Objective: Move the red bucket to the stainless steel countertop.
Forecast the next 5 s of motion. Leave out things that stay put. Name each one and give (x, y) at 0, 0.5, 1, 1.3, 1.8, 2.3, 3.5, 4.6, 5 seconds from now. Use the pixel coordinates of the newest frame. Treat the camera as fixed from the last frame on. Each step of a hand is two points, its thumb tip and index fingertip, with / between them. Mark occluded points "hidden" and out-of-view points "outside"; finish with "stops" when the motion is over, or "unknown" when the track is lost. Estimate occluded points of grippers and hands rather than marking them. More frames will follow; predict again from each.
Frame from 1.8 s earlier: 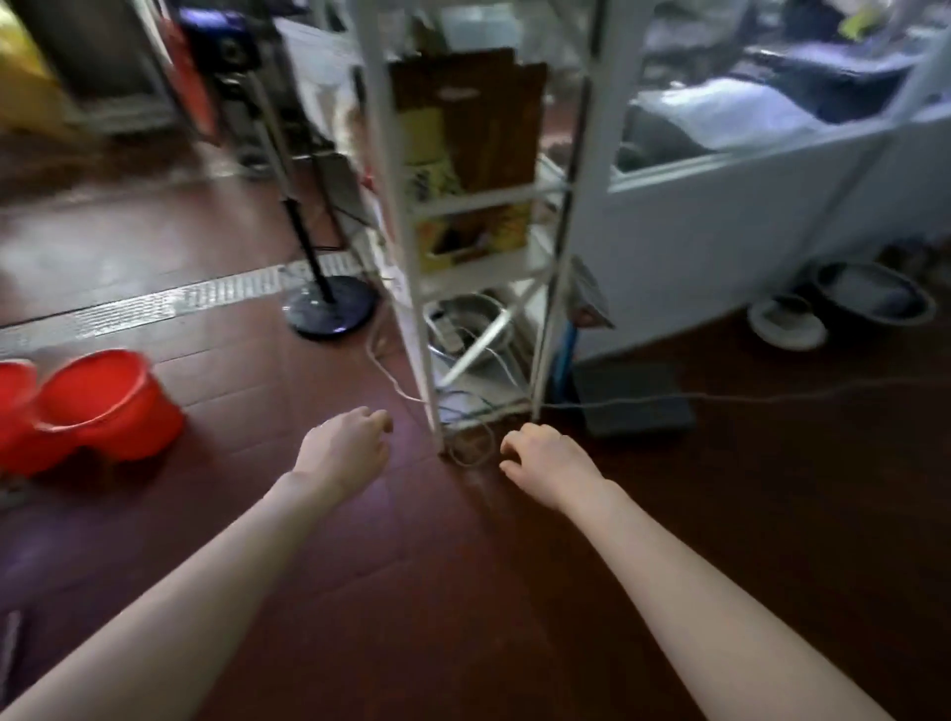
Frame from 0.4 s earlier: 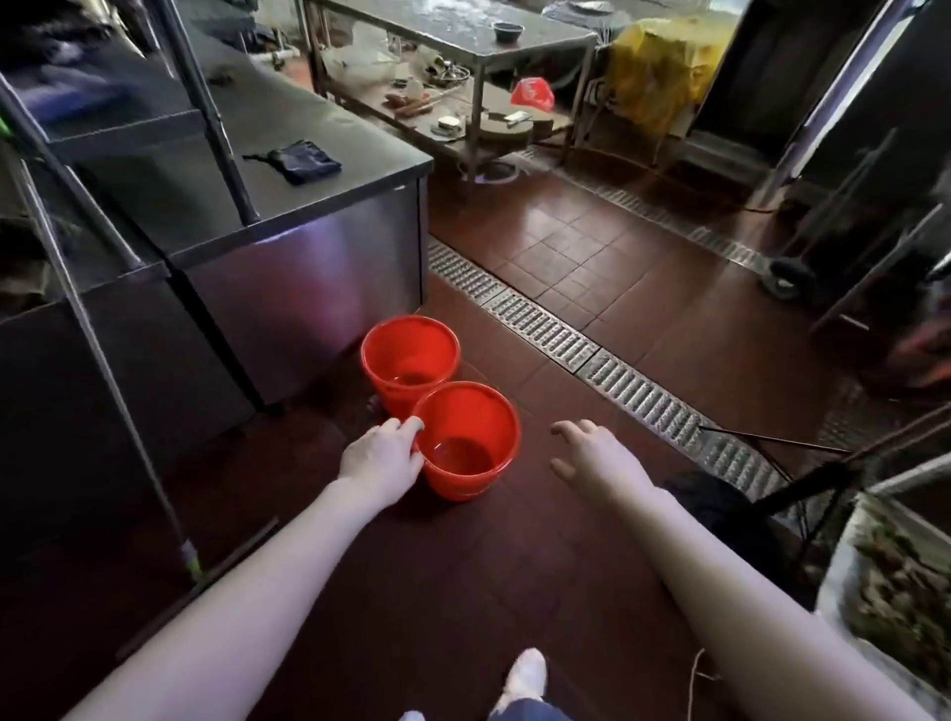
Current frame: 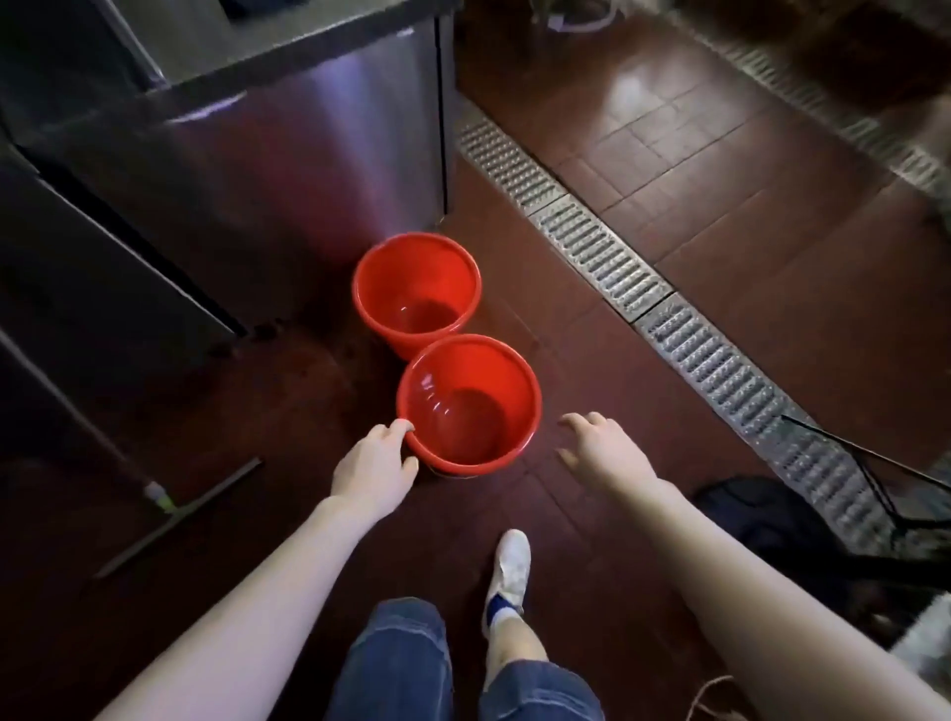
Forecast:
red plastic bucket with wire handle: (468, 406) (468, 406) (473, 412) (502, 410) (589, 192) outside outside outside outside
left hand: (414, 453)/(411, 424) (427, 432)/(419, 417) (410, 431)/(411, 410) (430, 418)/(432, 398) (489, 183)/(488, 156) outside outside outside outside
right hand: (552, 449)/(559, 420) (526, 409)/(529, 397) (540, 414)/(533, 396) (572, 404)/(565, 382) (703, 192)/(697, 161) outside outside outside outside

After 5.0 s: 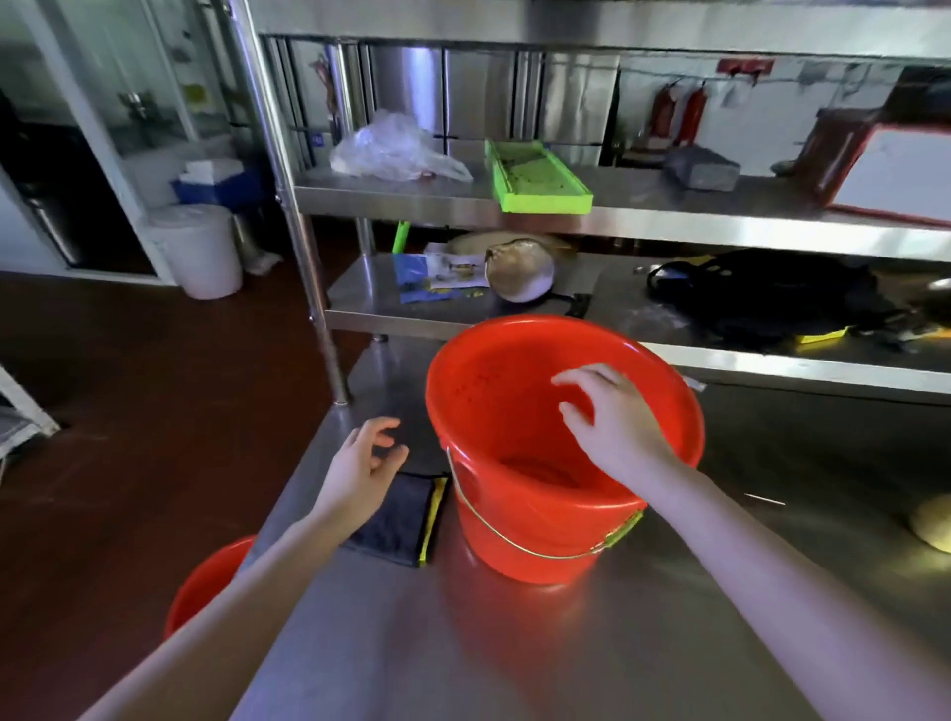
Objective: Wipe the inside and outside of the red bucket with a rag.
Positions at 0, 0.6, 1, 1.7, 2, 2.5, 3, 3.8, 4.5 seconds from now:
red plastic bucket with wire handle: (550, 446) (550, 446) (550, 446) (550, 446) (550, 446) (548, 450) (552, 448) (531, 444) (517, 446)
dark gray and yellow rag: (395, 517) (395, 517) (391, 509) (345, 599) (535, 647) (640, 524) (617, 522) (612, 513) (610, 504)
left hand: (401, 449)/(399, 424) (317, 527)/(317, 513) (343, 522)/(339, 518) (339, 471)/(339, 473) (428, 507)/(444, 494) (485, 473)/(495, 445) (445, 432)/(464, 415) (428, 454)/(448, 442) (435, 474)/(442, 448)
right hand: (564, 404)/(554, 383) (365, 501)/(363, 487) (354, 549)/(360, 511) (363, 543)/(352, 529) (571, 582)/(559, 564) (599, 462)/(612, 495) (609, 459)/(616, 496) (596, 446)/(609, 482) (591, 448)/(598, 482)

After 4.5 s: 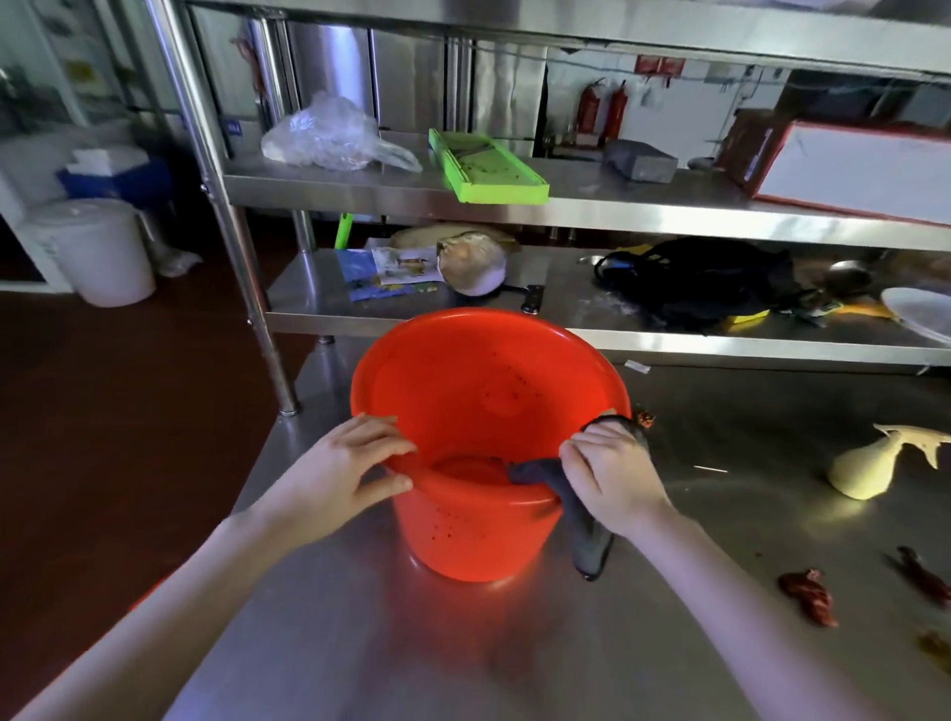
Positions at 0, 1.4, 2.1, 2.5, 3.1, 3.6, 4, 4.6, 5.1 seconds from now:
red plastic bucket with wire handle: (486, 442) (452, 450) (440, 449) (450, 450) (441, 454) (440, 452) (443, 448) (431, 463) (415, 454)
dark gray and yellow rag: (585, 491) (545, 505) (515, 518) (558, 479) (559, 474) (539, 506) (522, 534) (525, 526) (533, 468)
left hand: (413, 479)/(416, 451) (422, 511)/(407, 485) (432, 525)/(412, 499) (377, 503)/(374, 484) (374, 519)/(375, 495) (434, 537)/(419, 521) (433, 533)/(418, 517) (366, 548)/(345, 530) (352, 535)/(361, 511)
right hand: (569, 437)/(577, 470) (523, 459)/(535, 495) (475, 470)/(491, 508) (544, 428)/(557, 467) (539, 431)/(551, 463) (511, 466)/(524, 495) (462, 494)/(473, 534) (486, 489)/(503, 530) (509, 425)/(525, 464)

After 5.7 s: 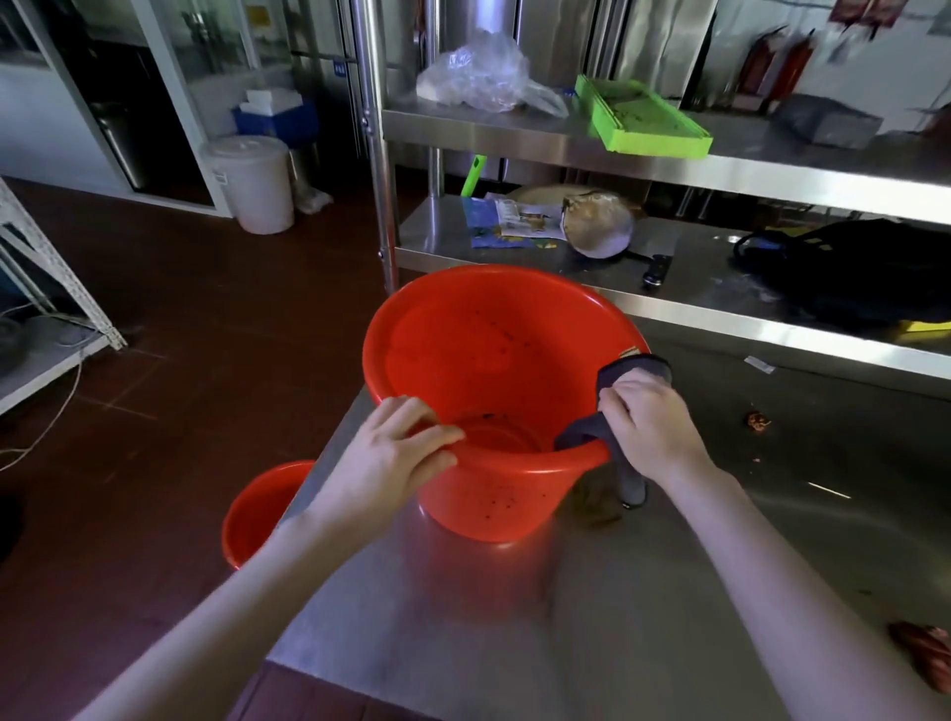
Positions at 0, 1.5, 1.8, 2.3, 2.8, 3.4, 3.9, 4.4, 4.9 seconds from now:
red plastic bucket with wire handle: (502, 400) (452, 402) (450, 411) (482, 411) (480, 408) (476, 389) (469, 381) (477, 386) (482, 388)
dark gray and yellow rag: (621, 425) (517, 534) (525, 528) (524, 528) (481, 499) (451, 487) (486, 438) (496, 422) (439, 480)
left hand: (450, 449)/(452, 434) (332, 503)/(324, 440) (382, 502)/(343, 455) (401, 486)/(365, 437) (401, 486)/(362, 437) (397, 471)/(369, 438) (401, 471)/(369, 436) (391, 472)/(371, 437) (384, 465)/(370, 436)
right hand: (609, 383)/(614, 418) (453, 596)/(444, 557) (479, 562)/(474, 550) (470, 601)/(481, 540) (440, 473)/(460, 446) (417, 470)/(430, 439) (451, 411)/(468, 392) (465, 401)/(481, 387) (410, 467)/(415, 433)

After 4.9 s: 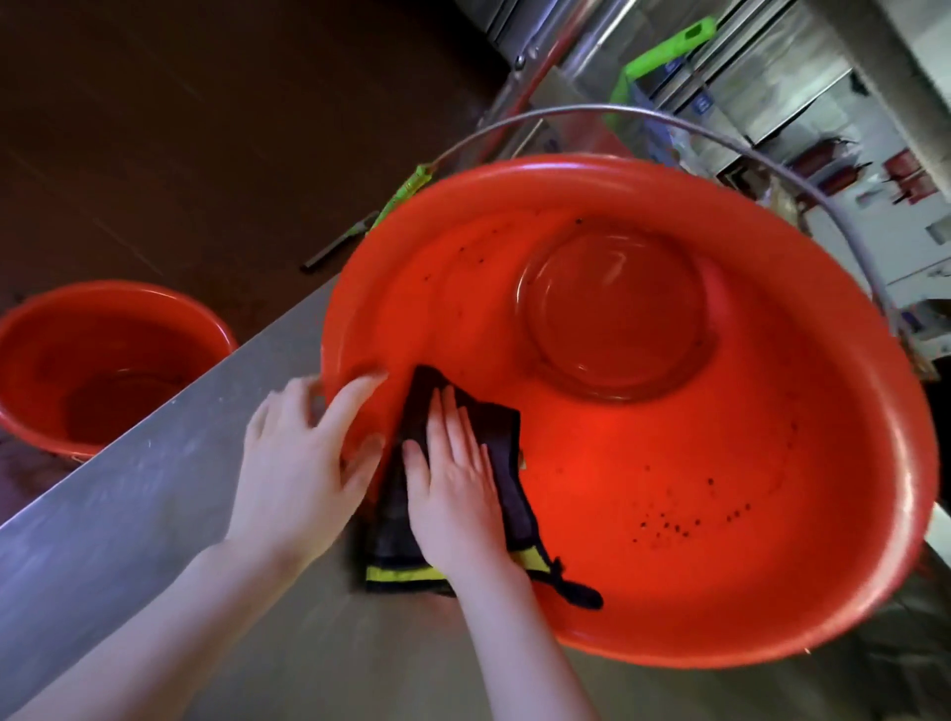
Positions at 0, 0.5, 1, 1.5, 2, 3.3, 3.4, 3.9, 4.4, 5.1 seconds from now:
red plastic bucket with wire handle: (626, 398) (667, 421) (672, 419) (660, 405) (653, 419) (638, 388) (633, 371) (634, 380) (642, 391) (648, 422)
dark gray and yellow rag: (450, 488) (580, 531) (500, 487) (515, 434) (502, 479) (553, 422) (527, 426) (522, 405) (539, 414) (558, 440)
left hand: (377, 429)/(375, 366) (433, 472)/(431, 414) (427, 447)/(425, 416) (418, 455)/(427, 436) (387, 407)/(394, 357) (414, 488)/(411, 432) (415, 485)/(410, 430) (412, 500)/(399, 426) (359, 354)/(386, 303) (418, 500)/(415, 459)
right hand: (411, 444)/(437, 389) (527, 472)/(546, 442) (463, 434)/(498, 402) (495, 380)/(525, 362) (459, 440)/(485, 395) (522, 376)/(545, 366) (497, 380)/(523, 361) (501, 356)/(523, 341) (509, 372)/(530, 355) (528, 390)/(551, 378)

